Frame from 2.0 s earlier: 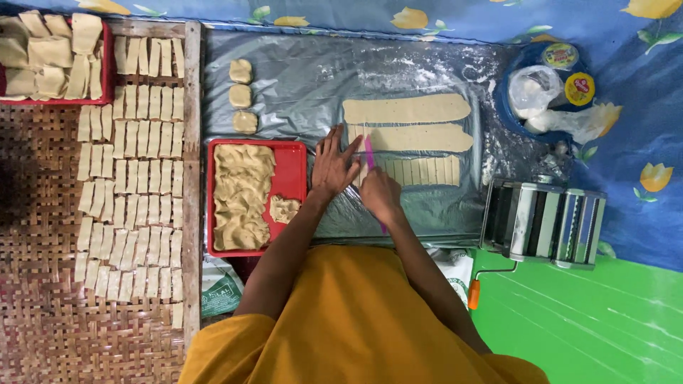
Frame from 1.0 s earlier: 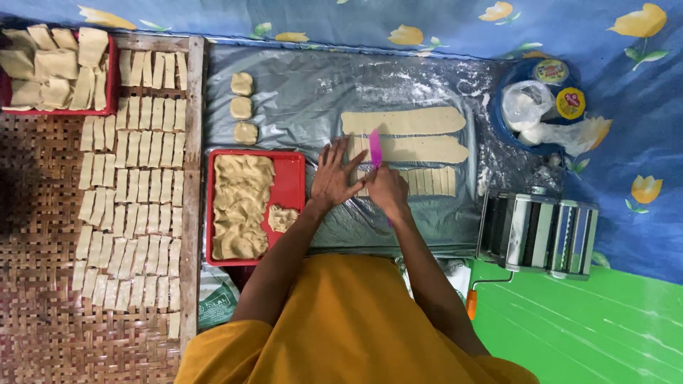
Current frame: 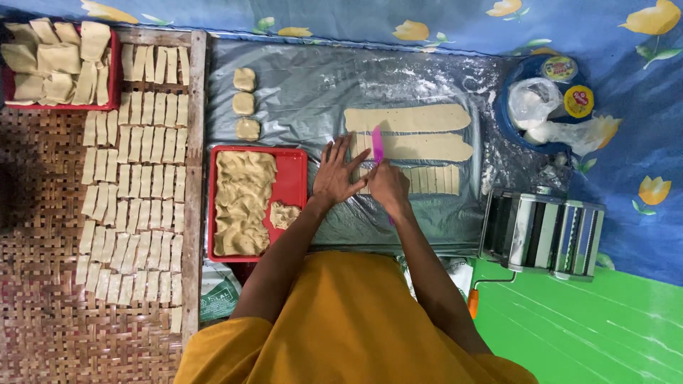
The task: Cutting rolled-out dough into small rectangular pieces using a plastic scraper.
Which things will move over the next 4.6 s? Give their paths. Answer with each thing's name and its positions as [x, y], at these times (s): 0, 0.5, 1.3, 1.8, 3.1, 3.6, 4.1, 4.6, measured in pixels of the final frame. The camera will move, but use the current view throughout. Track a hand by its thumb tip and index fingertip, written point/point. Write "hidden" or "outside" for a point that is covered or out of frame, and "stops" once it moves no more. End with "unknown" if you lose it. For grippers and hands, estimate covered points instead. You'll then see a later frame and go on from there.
pink plastic knife: [378, 151] [378, 157] [379, 156] [388, 156] [388, 163] [385, 162] [393, 152] [390, 151]
left hand: [368, 181]/[370, 152] [364, 177]/[367, 149] [365, 174]/[364, 147] [365, 176]/[360, 147] [363, 169]/[356, 141] [372, 171]/[371, 147] [382, 171]/[387, 146] [385, 169]/[386, 145]
right hand: [371, 170]/[377, 173] [369, 176]/[380, 178] [370, 177]/[378, 181] [386, 170]/[389, 178] [385, 184]/[389, 186] [372, 188]/[382, 185] [388, 167]/[393, 172] [390, 169]/[394, 170]

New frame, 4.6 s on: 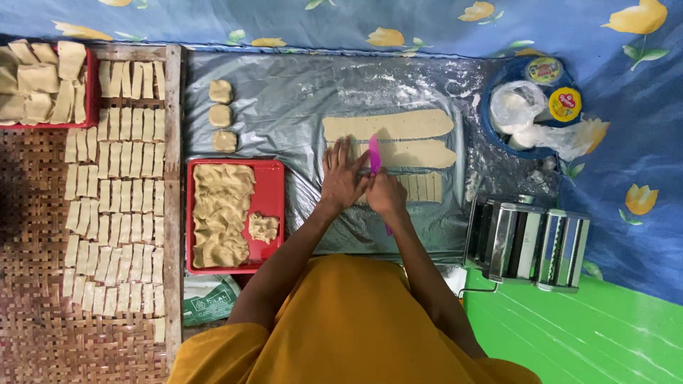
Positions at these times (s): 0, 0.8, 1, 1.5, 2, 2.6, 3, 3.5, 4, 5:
pink plastic knife: [375, 160] [375, 173] [376, 183] [376, 157] [385, 160] [383, 159] [385, 173] [384, 166] [392, 162] [392, 177]
left hand: [369, 178]/[370, 154] [368, 177]/[369, 155] [368, 177]/[369, 155] [365, 178]/[366, 158] [375, 179]/[377, 154] [374, 177]/[376, 155] [373, 176]/[376, 156] [371, 176]/[374, 157] [379, 181]/[383, 157] [382, 179]/[384, 158]
right hand: [373, 178]/[379, 179] [369, 196]/[376, 199] [369, 206]/[378, 206] [370, 178]/[377, 179] [382, 177]/[388, 182] [377, 183]/[385, 181] [380, 194]/[384, 196] [374, 189]/[383, 189] [387, 178]/[395, 181] [391, 194]/[395, 200]

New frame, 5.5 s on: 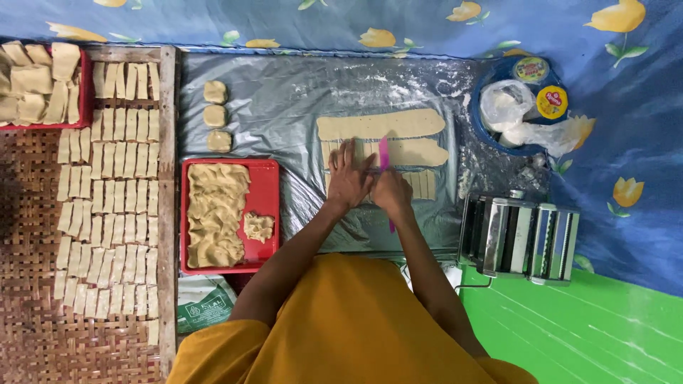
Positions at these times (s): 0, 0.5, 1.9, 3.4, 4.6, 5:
pink plastic knife: [384, 159] [393, 161] [391, 171] [398, 161] [397, 160] [396, 176]
left hand: [372, 177]/[374, 157] [380, 181]/[384, 156] [382, 183]/[383, 157] [387, 184]/[389, 161] [383, 182]/[386, 156] [373, 175]/[371, 149]
right hand: [375, 181]/[386, 180] [390, 176]/[395, 181] [385, 190]/[393, 193] [396, 176]/[401, 180] [389, 179]/[401, 176] [390, 193]/[397, 195]

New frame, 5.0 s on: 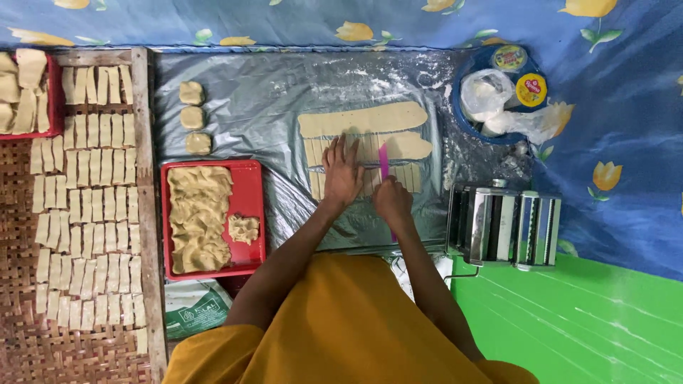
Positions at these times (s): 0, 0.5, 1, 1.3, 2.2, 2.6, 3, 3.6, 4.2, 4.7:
pink plastic knife: [384, 167] [383, 163] [380, 172] [381, 175] [376, 170] [376, 169] [378, 167] [375, 166] [373, 150] [370, 169]
left hand: [361, 168]/[357, 142] [351, 178]/[345, 151] [345, 187]/[340, 161] [347, 186]/[345, 162] [351, 187]/[346, 163] stops
right hand: [380, 185]/[387, 187] [375, 182]/[384, 185] [377, 187]/[384, 191] [377, 191]/[385, 192] [375, 190]/[381, 193] [376, 186]/[382, 189] [376, 183]/[382, 187] [374, 184]/[380, 185] [371, 166]/[374, 170] [370, 187]/[375, 190]

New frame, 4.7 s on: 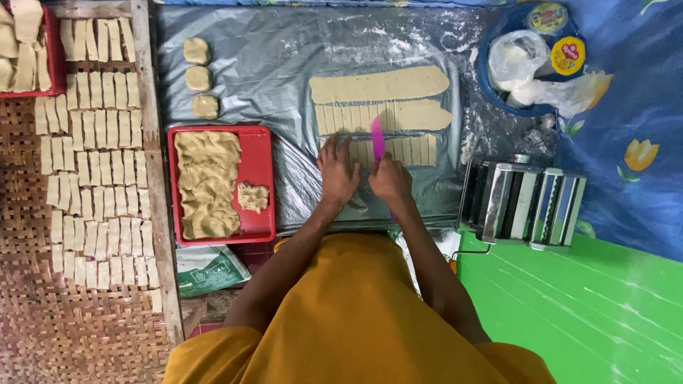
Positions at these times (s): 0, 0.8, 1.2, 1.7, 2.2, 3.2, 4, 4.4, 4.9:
pink plastic knife: [378, 143] [378, 131] [389, 123] [408, 126] [409, 125] [409, 123] [411, 143] [411, 146] [419, 126]
left hand: [357, 164]/[351, 138] [356, 164]/[348, 135] [355, 162]/[351, 137] [387, 151]/[387, 133] [400, 146]/[395, 125] [388, 140]/[389, 123] [386, 142]/[385, 122] [384, 141]/[384, 123] [393, 147]/[397, 125]
right hand: [378, 162]/[382, 165] [369, 161]/[380, 156] [384, 147]/[391, 148] [405, 144]/[410, 148] [409, 143]/[412, 147] [403, 150]/[410, 143] [406, 162]/[411, 165] [408, 167]/[414, 167] [418, 144]/[421, 150]

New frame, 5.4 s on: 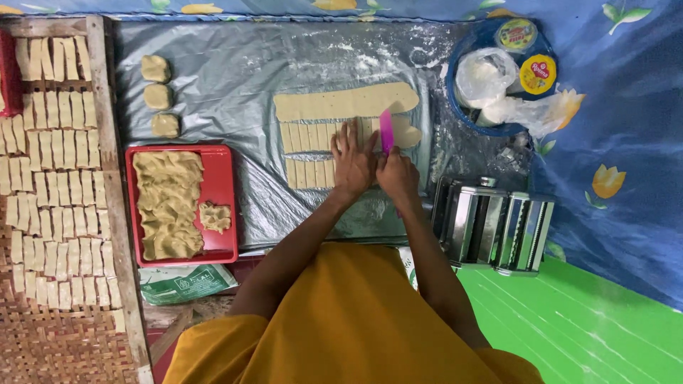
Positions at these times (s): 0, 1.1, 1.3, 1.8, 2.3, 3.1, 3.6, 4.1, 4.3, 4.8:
pink plastic knife: [386, 135] [386, 138] [386, 138] [386, 153] [385, 158] [394, 139] [393, 137] [391, 133] [394, 140] [393, 159]
left hand: [375, 157]/[377, 133] [356, 147]/[363, 128] [352, 151]/[357, 131] [356, 154]/[358, 135] [354, 155]/[358, 138] [376, 159]/[383, 136] [380, 160]/[383, 137] [379, 162]/[384, 139] [375, 160]/[377, 138] [369, 158]/[373, 139]
right hand: [385, 156]/[390, 158] [379, 165]/[389, 159] [381, 160]/[387, 162] [382, 174]/[389, 177] [382, 177]/[387, 182] [390, 158]/[397, 160] [387, 159]/[394, 159] [382, 161]/[395, 155] [384, 167]/[394, 165] [388, 181]/[396, 185]

